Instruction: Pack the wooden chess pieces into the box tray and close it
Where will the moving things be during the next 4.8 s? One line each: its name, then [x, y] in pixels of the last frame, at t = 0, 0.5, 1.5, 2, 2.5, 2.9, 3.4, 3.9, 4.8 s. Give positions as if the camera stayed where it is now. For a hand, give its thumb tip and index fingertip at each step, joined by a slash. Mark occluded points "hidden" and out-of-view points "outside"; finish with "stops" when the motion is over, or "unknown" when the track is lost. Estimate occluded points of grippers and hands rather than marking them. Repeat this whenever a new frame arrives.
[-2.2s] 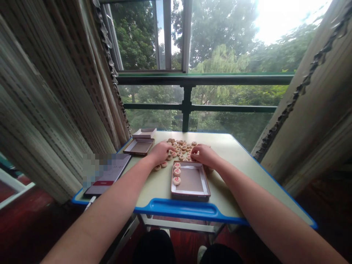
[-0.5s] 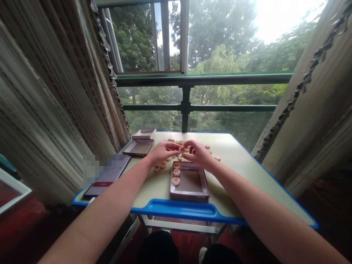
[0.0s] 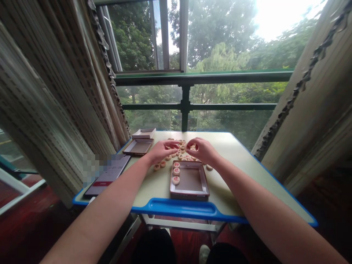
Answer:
round wooden chess piece with red character: [186, 150] [188, 168] [175, 178] stops
left hand: [179, 151]/[180, 144] [178, 156]/[178, 156] [177, 155]/[176, 156] [177, 155]/[176, 158] [177, 154]/[176, 157] [174, 151]/[175, 153] [175, 151]/[174, 154] [175, 149]/[175, 152] [180, 159]/[181, 160]
right hand: [187, 149]/[188, 147] [190, 170]/[189, 168] [177, 182]/[175, 180] [176, 179]/[176, 176] [197, 149]/[195, 150] [191, 151]/[192, 149] [190, 151]/[191, 149] [192, 151]/[194, 149] [194, 148]/[195, 148]

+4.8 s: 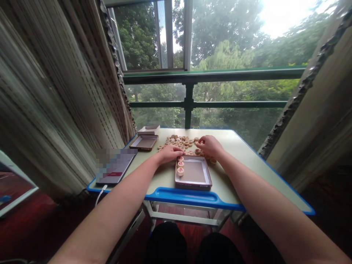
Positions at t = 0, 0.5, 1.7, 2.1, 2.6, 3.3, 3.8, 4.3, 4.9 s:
round wooden chess piece with red character: [198, 144] [192, 155] [188, 176] [188, 176] [181, 176] [177, 177] stops
left hand: [183, 154]/[185, 155] [182, 154]/[183, 154] [179, 151]/[179, 151] [178, 151]/[179, 152] [179, 151]/[179, 152] [178, 151]/[179, 152] [179, 151]/[180, 152] [179, 148]/[178, 150] [183, 145]/[183, 143]
right hand: [197, 144]/[198, 144] [193, 154]/[192, 153] [190, 178]/[188, 173] [195, 175]/[190, 174] [186, 175]/[185, 175] [183, 176]/[184, 175] [205, 149]/[202, 146] [195, 148]/[197, 146] [184, 150]/[183, 143]

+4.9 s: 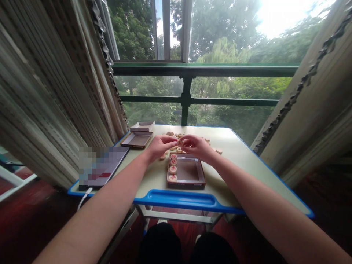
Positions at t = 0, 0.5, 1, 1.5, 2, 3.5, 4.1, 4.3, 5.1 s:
left hand: [180, 144]/[180, 141] [166, 142]/[171, 141] [166, 144]/[172, 145] [159, 142]/[166, 143] [173, 143]/[175, 139] [181, 145]/[177, 142] [180, 144]/[179, 143] [181, 146]/[180, 144] [173, 140]/[172, 144]
right hand: [182, 149]/[180, 142] [194, 143]/[196, 142] [206, 149]/[207, 150] [205, 155]/[202, 151] [194, 149]/[193, 146] [207, 150]/[206, 148] [188, 147]/[187, 140] [183, 148]/[182, 144] [194, 148]/[195, 146]

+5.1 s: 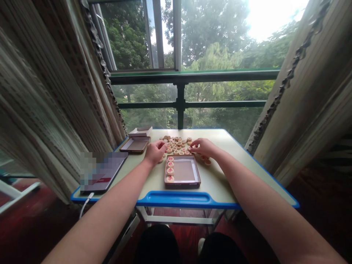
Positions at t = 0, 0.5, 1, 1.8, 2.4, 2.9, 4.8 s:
right hand: [189, 149]/[190, 148] [191, 150]/[191, 149] [194, 151]/[192, 148] [202, 153]/[200, 152] [209, 154]/[204, 152] unknown

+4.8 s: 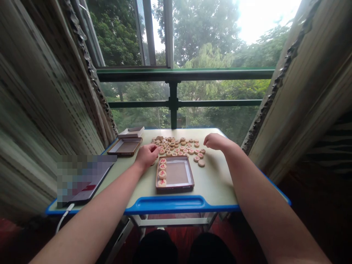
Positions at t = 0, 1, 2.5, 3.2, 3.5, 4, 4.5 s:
round wooden chess piece with red character: hidden [197, 147] [178, 143] [167, 146] [167, 150] [158, 180] [158, 181]
left hand: [160, 148]/[160, 153] [161, 148]/[160, 153] [161, 146]/[161, 147] [168, 145]/[169, 149] [160, 141]/[163, 148] [159, 145]/[159, 152] [160, 146]/[159, 154]
right hand: [208, 146]/[205, 146] [195, 146]/[197, 146] [178, 144]/[178, 142] [168, 149]/[167, 145] [169, 153]/[168, 149] [164, 185]/[161, 180] [164, 184]/[160, 182]

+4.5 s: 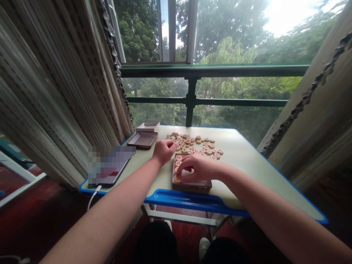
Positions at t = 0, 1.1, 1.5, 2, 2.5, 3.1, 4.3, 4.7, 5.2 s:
round wooden chess piece: hidden [168, 157] [168, 157] [168, 155] [167, 156] [180, 149] [186, 158] stops
left hand: [178, 142]/[175, 150] [168, 140]/[170, 144] [155, 141]/[162, 134] [167, 152]/[168, 152] [168, 157]/[167, 156] [179, 152]/[183, 145] [168, 145]/[173, 145] [172, 148]/[177, 150] [172, 149]/[176, 151]
right hand: [182, 180]/[177, 178] [193, 191]/[181, 149] [191, 186]/[179, 151] [191, 150]/[191, 147] [189, 152]/[189, 151] [184, 152]/[182, 151] [185, 160]/[185, 156] stops

